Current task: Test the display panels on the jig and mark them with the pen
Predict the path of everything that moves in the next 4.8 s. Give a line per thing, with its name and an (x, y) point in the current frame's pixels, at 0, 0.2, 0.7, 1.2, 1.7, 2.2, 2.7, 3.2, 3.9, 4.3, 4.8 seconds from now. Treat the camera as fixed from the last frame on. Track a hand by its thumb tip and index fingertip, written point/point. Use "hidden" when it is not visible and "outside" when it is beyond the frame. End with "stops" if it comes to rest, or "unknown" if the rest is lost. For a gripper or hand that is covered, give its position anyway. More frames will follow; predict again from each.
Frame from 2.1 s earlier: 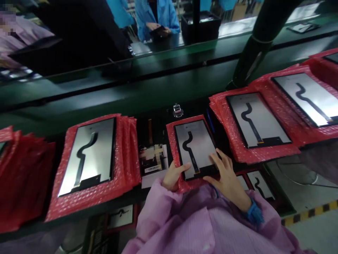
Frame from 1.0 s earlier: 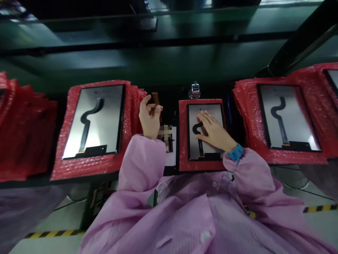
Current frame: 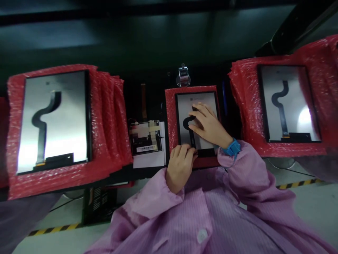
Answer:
orange test flex cable: (144, 100) (144, 100) (144, 100) (144, 100) (144, 100) (144, 100) (144, 100) (144, 98) (144, 94) (140, 92) (156, 102)
left hand: (195, 153)/(196, 152) (192, 151)/(195, 153) (192, 155)/(194, 154) (192, 155)/(193, 154) (190, 157)/(195, 156) (189, 161)/(198, 153) (194, 160)/(199, 150) (196, 162)/(198, 152) (147, 105)/(138, 86) (141, 89)/(136, 80) (157, 100)/(158, 101)
right hand: (190, 125)/(188, 116) (189, 128)/(188, 116) (189, 137)/(186, 118) (190, 142)/(187, 121) (190, 143)/(188, 121) (191, 143)/(188, 121) (191, 143)/(188, 121) (193, 129)/(195, 110) (189, 131)/(184, 111) (186, 108)/(187, 92) (180, 119)/(177, 116)

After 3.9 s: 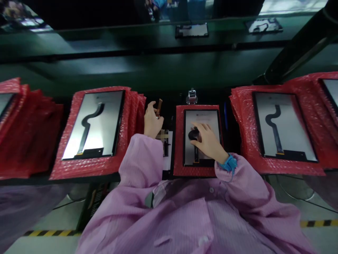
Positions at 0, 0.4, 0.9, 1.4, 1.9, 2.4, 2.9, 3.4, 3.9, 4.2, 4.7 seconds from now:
orange test flex cable: (159, 109) (158, 107) (169, 115) (174, 125) (178, 133) (178, 133) (179, 133) (179, 133) (166, 132) stops
left hand: (160, 117)/(156, 102) (159, 105)/(156, 99) (170, 114)/(170, 115) (176, 124)/(176, 127) (177, 132)/(175, 135) (178, 132)/(176, 136) (178, 133)/(176, 137) (179, 134)/(177, 137) (168, 129)/(170, 128) (166, 155)/(166, 147) (167, 154)/(168, 146)
right hand: (193, 141)/(190, 124) (192, 122)/(194, 109) (186, 130)/(183, 128) (184, 132)/(189, 138) (184, 134)/(187, 138) (183, 134)/(187, 137) (182, 134)/(186, 137) (181, 136)/(185, 139) (182, 132)/(184, 136) (190, 123)/(187, 124) (205, 124)/(206, 120)

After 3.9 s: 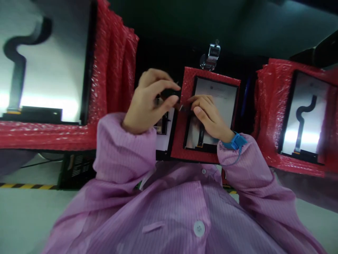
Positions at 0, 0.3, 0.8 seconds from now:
left hand: (175, 99)/(176, 99) (164, 133)/(164, 123) (166, 132)/(167, 122)
right hand: (195, 107)/(192, 114) (209, 97)/(201, 98) (228, 103)/(227, 97)

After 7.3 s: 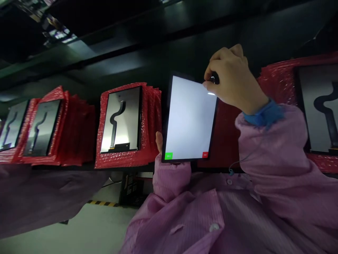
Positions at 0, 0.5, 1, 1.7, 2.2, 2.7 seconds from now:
display panel with black ribbon cable: (190, 119) (207, 126) (209, 125) hidden hidden (229, 127)
left hand: (164, 134)/(182, 123) (211, 131)/(217, 109) (179, 143)/(179, 137) (184, 148)/(187, 137) (205, 153)/(203, 140) (201, 155)/(202, 141)
right hand: (206, 82)/(205, 82) (203, 79)/(212, 85) (210, 80)/(216, 84) unknown

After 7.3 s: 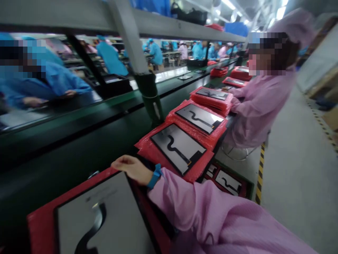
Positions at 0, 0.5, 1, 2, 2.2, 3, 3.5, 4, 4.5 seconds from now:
display panel with black ribbon cable: (177, 147) (177, 147) (177, 147) (177, 147) (177, 147) (177, 147) (177, 147) (177, 147) (182, 159)
red bubble-wrap sleeve: (176, 152) (176, 152) (176, 152) (176, 152) (176, 152) (176, 152) (176, 152) (179, 153) (181, 167)
right hand: (109, 159)/(119, 164) (98, 197)/(103, 196) (102, 202)/(104, 202) (108, 202)/(108, 204) (110, 202)/(109, 205) (108, 201)/(110, 205) (172, 179)/(170, 169) (186, 178)/(183, 175) (182, 203)/(179, 204)

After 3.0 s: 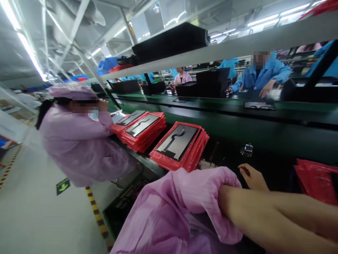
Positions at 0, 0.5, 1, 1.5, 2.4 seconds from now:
display panel with black ribbon cable: (335, 185) (335, 185) (335, 185) outside (255, 203)
red bubble-wrap sleeve: (323, 185) (323, 185) outside outside (244, 205)
right hand: (241, 167)/(238, 169) (331, 245)/outside outside outside (296, 247)/(289, 232)

